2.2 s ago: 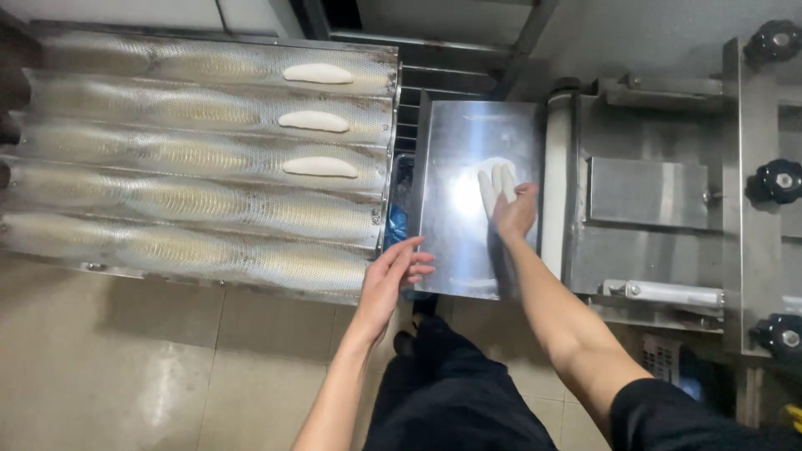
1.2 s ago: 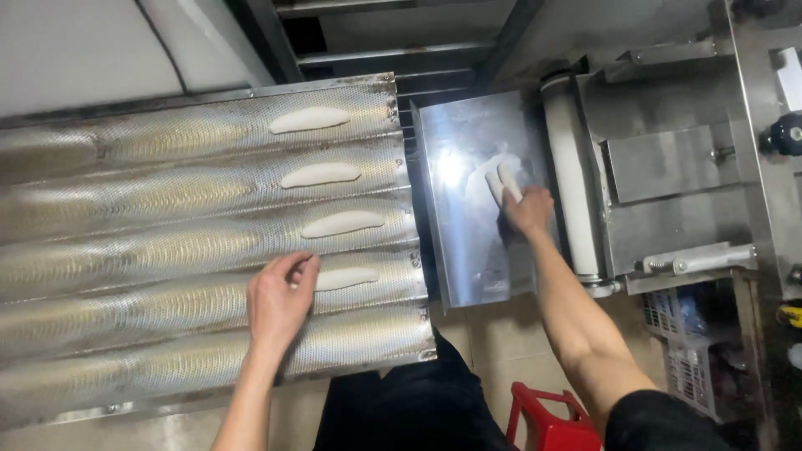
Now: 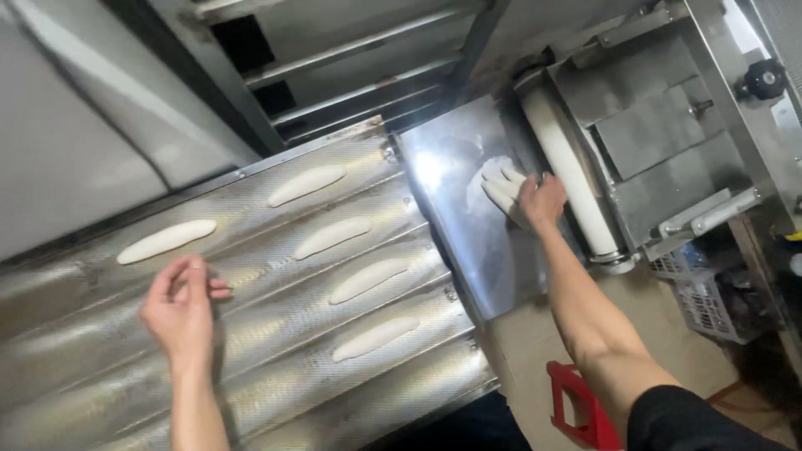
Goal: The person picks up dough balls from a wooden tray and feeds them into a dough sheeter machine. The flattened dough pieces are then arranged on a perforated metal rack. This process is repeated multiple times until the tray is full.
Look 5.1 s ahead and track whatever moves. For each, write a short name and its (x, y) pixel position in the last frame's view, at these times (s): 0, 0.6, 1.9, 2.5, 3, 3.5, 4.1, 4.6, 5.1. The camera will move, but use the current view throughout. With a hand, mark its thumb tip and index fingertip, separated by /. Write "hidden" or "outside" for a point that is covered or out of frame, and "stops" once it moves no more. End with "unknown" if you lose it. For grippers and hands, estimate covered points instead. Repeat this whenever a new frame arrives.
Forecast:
shaped dough log: (516, 179) (401, 244) (212, 275) stops
shaped dough log: hidden hidden (416, 243) (242, 326) stops
shaped dough log: hidden hidden (504, 206) (504, 206) (522, 179) (303, 396) (258, 383) stops
shaped dough log: hidden hidden (508, 196) (508, 196) (508, 196) (508, 196) (507, 187) (509, 279) (426, 353)
left hand: (201, 261)/(196, 258) (378, 230)/(373, 219) (388, 245)/(381, 234) (206, 336)/(186, 339) (435, 256)/(427, 245) (297, 375)/(296, 359) (271, 379)/(259, 372) (497, 303)/(458, 271) (400, 357)/(390, 350)
right hand: (525, 176)/(531, 177) (412, 253)/(400, 229) (431, 263)/(425, 229) (432, 204)/(428, 196) (518, 185)/(524, 171) (339, 375)/(319, 364) (512, 197)/(520, 180) (519, 266)/(498, 256) (463, 349)/(449, 336)

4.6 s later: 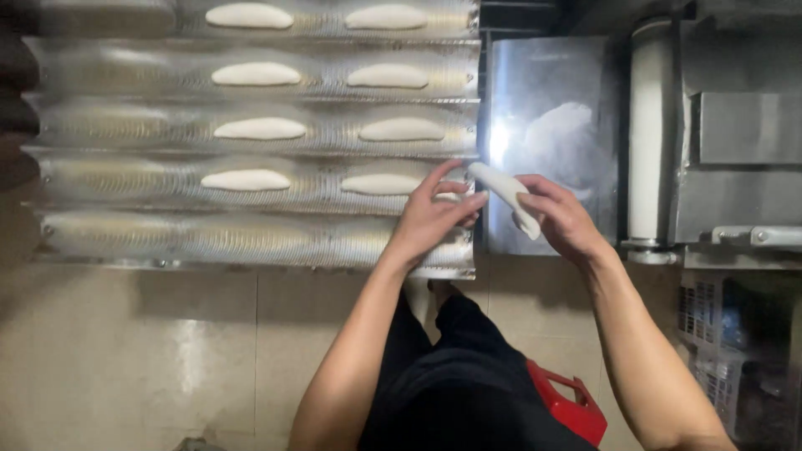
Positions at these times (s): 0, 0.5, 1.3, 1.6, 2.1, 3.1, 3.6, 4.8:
shaped dough log: (505, 195) (396, 243) hidden hidden hidden hidden hidden hidden
left hand: (479, 201)/(461, 167) (375, 233)/(369, 224) outside outside outside outside outside outside
right hand: (523, 196)/(508, 183) (433, 253)/(426, 234) outside outside outside outside outside outside

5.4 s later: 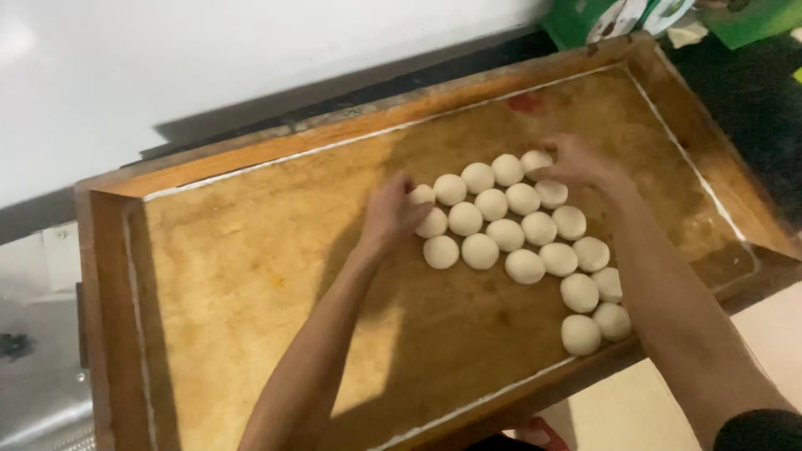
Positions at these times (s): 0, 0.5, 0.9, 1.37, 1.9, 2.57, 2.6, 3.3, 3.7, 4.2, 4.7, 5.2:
round dough ball: (420, 197) (280, 303) outside outside outside hidden hidden hidden hidden hidden hidden hidden
round dough ball: (536, 164) (584, 107) (82, 287) hidden hidden hidden hidden hidden hidden hidden hidden hidden
round dough ball: (431, 222) (441, 223) (40, 416) outside hidden hidden hidden hidden hidden hidden hidden hidden
left hand: (430, 206)/(411, 193) (447, 231)/(442, 206) (57, 408)/(46, 367) outside outside outside outside outside outside outside outside outside
right hand: (529, 180)/(536, 145) (572, 105)/(572, 96) (85, 301)/(50, 271) outside outside outside outside outside outside unknown

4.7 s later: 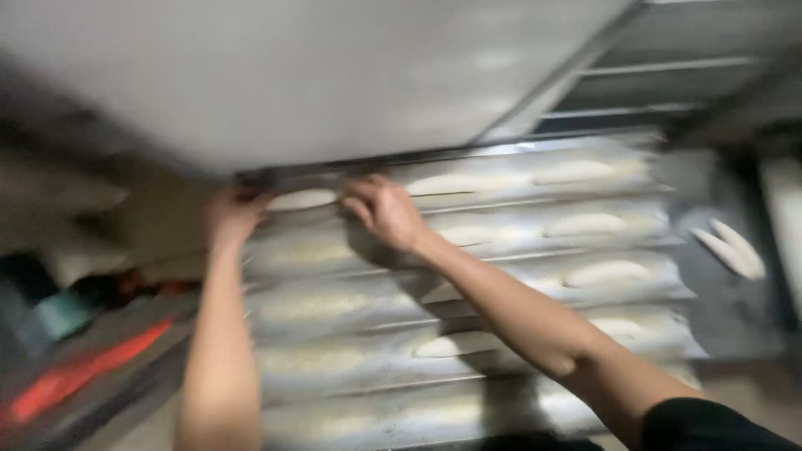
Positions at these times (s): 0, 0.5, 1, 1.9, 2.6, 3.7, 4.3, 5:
shaped dough log: (739, 246) (727, 246) (623, 236) (312, 235) stops
shaped dough log: hidden hidden outside (795, 235) (660, 283) hidden (311, 286) (311, 286)
shaped dough log: hidden hidden hidden hidden (792, 275) (711, 246) (653, 287) (323, 341)
left hand: (266, 192)/(261, 201) (494, 250)/(487, 236) (629, 233)/(593, 211) (327, 250)/(313, 242) (637, 281)/(604, 246) (531, 289)/(521, 273) (645, 290)/(618, 267) (285, 343)/(261, 340)
right hand: (350, 201)/(346, 195) (734, 257)/(755, 246) (641, 259)/(637, 230) (747, 226)/(747, 218) (656, 281)/(642, 287) (755, 242)/(760, 250) (680, 296)/(657, 275) (568, 271)/(558, 262)

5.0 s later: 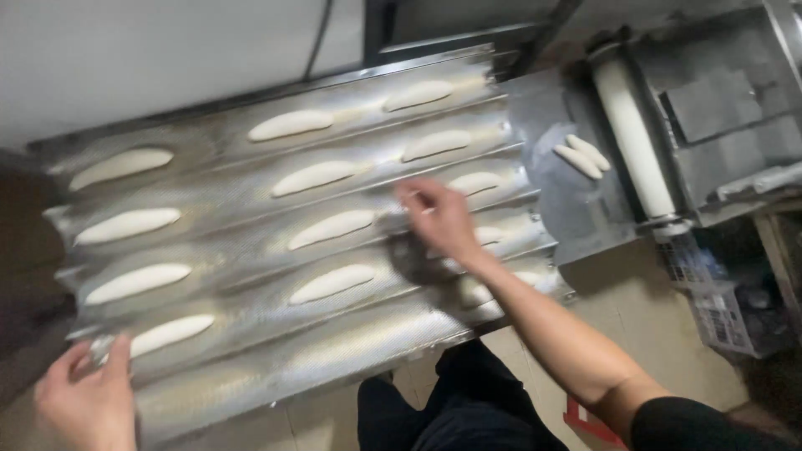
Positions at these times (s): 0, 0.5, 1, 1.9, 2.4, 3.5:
shaped dough log: (589, 152) (583, 152) (466, 271) (192, 378) stops
shaped dough log: (576, 162) (576, 162) (576, 162) (583, 160) (587, 158) (357, 392)
left hand: (127, 339)/(95, 341) (456, 215)/(450, 203) (451, 265)/(436, 251) (194, 357)/(178, 358) (539, 221)/(518, 199) (316, 377)/(305, 372)
right hand: (403, 198)/(398, 193) (584, 156)/(597, 152) (471, 250)/(480, 287) (564, 151)/(562, 146) (587, 161)/(581, 159) (403, 329)/(394, 308)

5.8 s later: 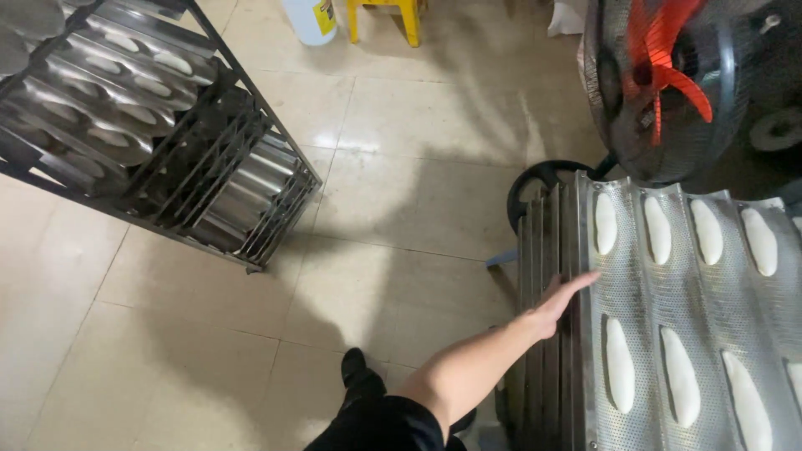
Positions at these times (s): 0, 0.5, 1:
perforated metal baguette tray: (714, 345) (534, 278) (322, 190)
left hand: (608, 273)/(568, 278) (410, 287)/(416, 286) (131, 217)/(157, 215)

